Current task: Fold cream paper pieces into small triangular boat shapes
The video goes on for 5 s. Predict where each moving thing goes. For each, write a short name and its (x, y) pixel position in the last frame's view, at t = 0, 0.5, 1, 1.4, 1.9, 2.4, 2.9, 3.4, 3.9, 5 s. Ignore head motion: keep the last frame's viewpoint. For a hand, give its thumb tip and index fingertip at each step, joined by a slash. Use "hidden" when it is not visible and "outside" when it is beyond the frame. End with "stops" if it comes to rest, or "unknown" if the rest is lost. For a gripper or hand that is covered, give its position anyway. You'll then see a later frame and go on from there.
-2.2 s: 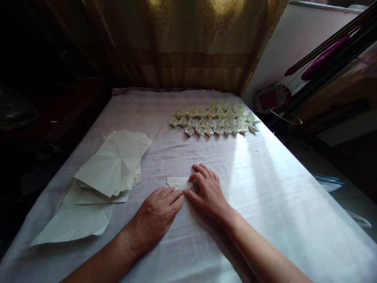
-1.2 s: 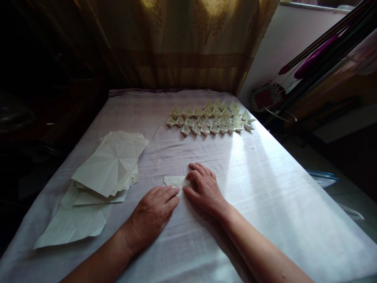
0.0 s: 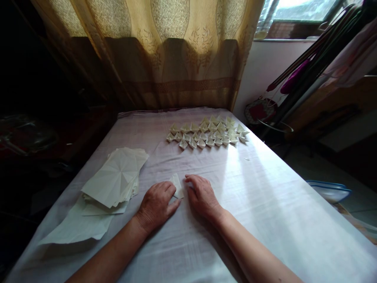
small folded cream paper: (177, 187) (176, 186) (173, 193) stops
left hand: (177, 197)/(175, 195) (176, 197)/(178, 195) (161, 199)/(165, 203) (161, 198)/(165, 201) (161, 199)/(165, 202) (161, 200)/(167, 199) (167, 199)/(172, 197) (166, 195)/(166, 197) (168, 197)/(170, 195) (165, 193)/(164, 194)
right hand: (192, 189)/(183, 182) (182, 175)/(174, 174) (187, 189)/(181, 189) (185, 193)/(178, 191) (186, 191)/(178, 192) (180, 193)/(176, 192) (179, 194)/(177, 196) (179, 190)/(179, 194) stops

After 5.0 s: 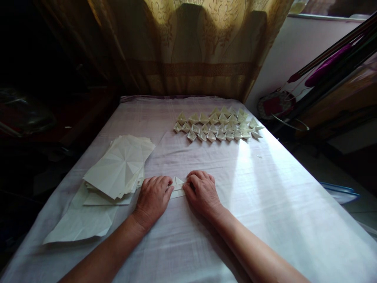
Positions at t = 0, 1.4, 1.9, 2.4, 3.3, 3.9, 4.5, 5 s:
small folded cream paper: (178, 188) (177, 189) (180, 189) (184, 181) (185, 184) stops
left hand: (172, 186)/(170, 187) (164, 190)/(167, 191) (175, 186)/(178, 181) (175, 185)/(178, 184) (177, 189)/(179, 191) (176, 187)/(175, 191) stops
right hand: (186, 184)/(187, 186) (191, 182)/(189, 184) (191, 182)/(189, 184) (191, 183)/(190, 175) (191, 186)/(190, 189) (197, 184)/(197, 189) stops

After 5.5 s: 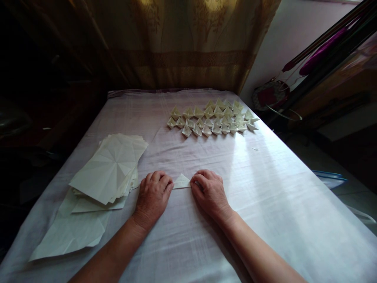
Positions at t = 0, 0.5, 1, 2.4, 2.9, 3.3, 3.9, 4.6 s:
left hand: (170, 184)/(170, 185) (174, 185)/(171, 185) (184, 184)/(178, 185) (172, 188)/(173, 190) (181, 194)/(178, 196) (179, 193)/(177, 197) (174, 189)/(176, 190) (171, 189)/(175, 189)
right hand: (194, 182)/(191, 183) (186, 183)/(191, 184) (193, 183)/(196, 184) (194, 184)/(190, 177) (191, 190)/(184, 194) (190, 190)/(188, 196) (190, 190)/(188, 195) (184, 197)/(180, 193)

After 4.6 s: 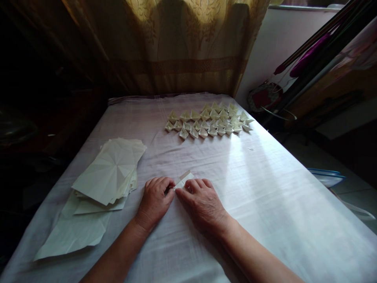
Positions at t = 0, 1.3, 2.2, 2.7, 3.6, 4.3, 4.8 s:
left hand: (169, 189)/(173, 190) (170, 186)/(176, 184) (167, 191)/(174, 183) (181, 199)/(182, 184) (182, 191)/(185, 186) (183, 195)/(188, 185) (188, 204)/(189, 185)
right hand: (182, 197)/(178, 193) (190, 186)/(183, 183) (191, 189)/(182, 183) (195, 188)/(186, 180) (197, 179)/(191, 173) (195, 182)/(193, 184) (199, 180)/(195, 179)

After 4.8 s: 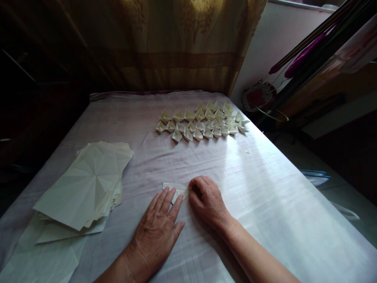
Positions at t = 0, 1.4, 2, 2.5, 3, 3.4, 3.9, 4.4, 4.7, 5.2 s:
small folded cream paper: (178, 191) (177, 193) (176, 194) (176, 192) (174, 194) (172, 193) (175, 199) stops
left hand: (182, 218)/(183, 197) (186, 214)/(187, 197) (184, 216)/(187, 197) (183, 218)/(185, 197) (182, 221)/(186, 200) (181, 225)/(189, 207) (172, 209)/(176, 193) (167, 201)/(170, 194) (167, 192)/(166, 192) (167, 196)/(166, 197)
right hand: (194, 190)/(190, 189) (192, 191)/(190, 191) (191, 192)/(184, 190) (190, 191)/(184, 191) (187, 193)/(180, 194) (185, 196)/(179, 194) (185, 199)/(179, 195) (191, 197)/(188, 200) (188, 192)/(190, 195) (187, 195)/(186, 192)

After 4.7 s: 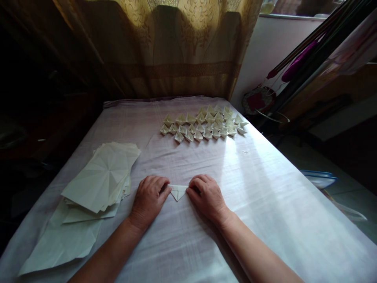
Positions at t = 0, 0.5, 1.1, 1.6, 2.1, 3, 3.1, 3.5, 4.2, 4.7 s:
small folded cream paper: (178, 192) (178, 193) (181, 197) (183, 195) (182, 197) (180, 201) (179, 199) (180, 201) (179, 198) (187, 189)
left hand: (170, 186)/(169, 186) (170, 189)/(169, 190) (178, 196)/(178, 199) (179, 199)/(184, 193) (180, 200)/(184, 196) (179, 195)/(179, 201) (179, 195)/(180, 200) (182, 194)/(184, 198) (182, 197)/(183, 202) (177, 190)/(176, 190)
right hand: (189, 187)/(190, 189) (188, 189)/(187, 186) (187, 193)/(188, 185) (188, 188)/(186, 190) (186, 191)/(186, 196) (186, 192)/(185, 198) (185, 193)/(182, 198) (185, 192)/(179, 194) (182, 195)/(185, 201) (197, 178)/(198, 185)

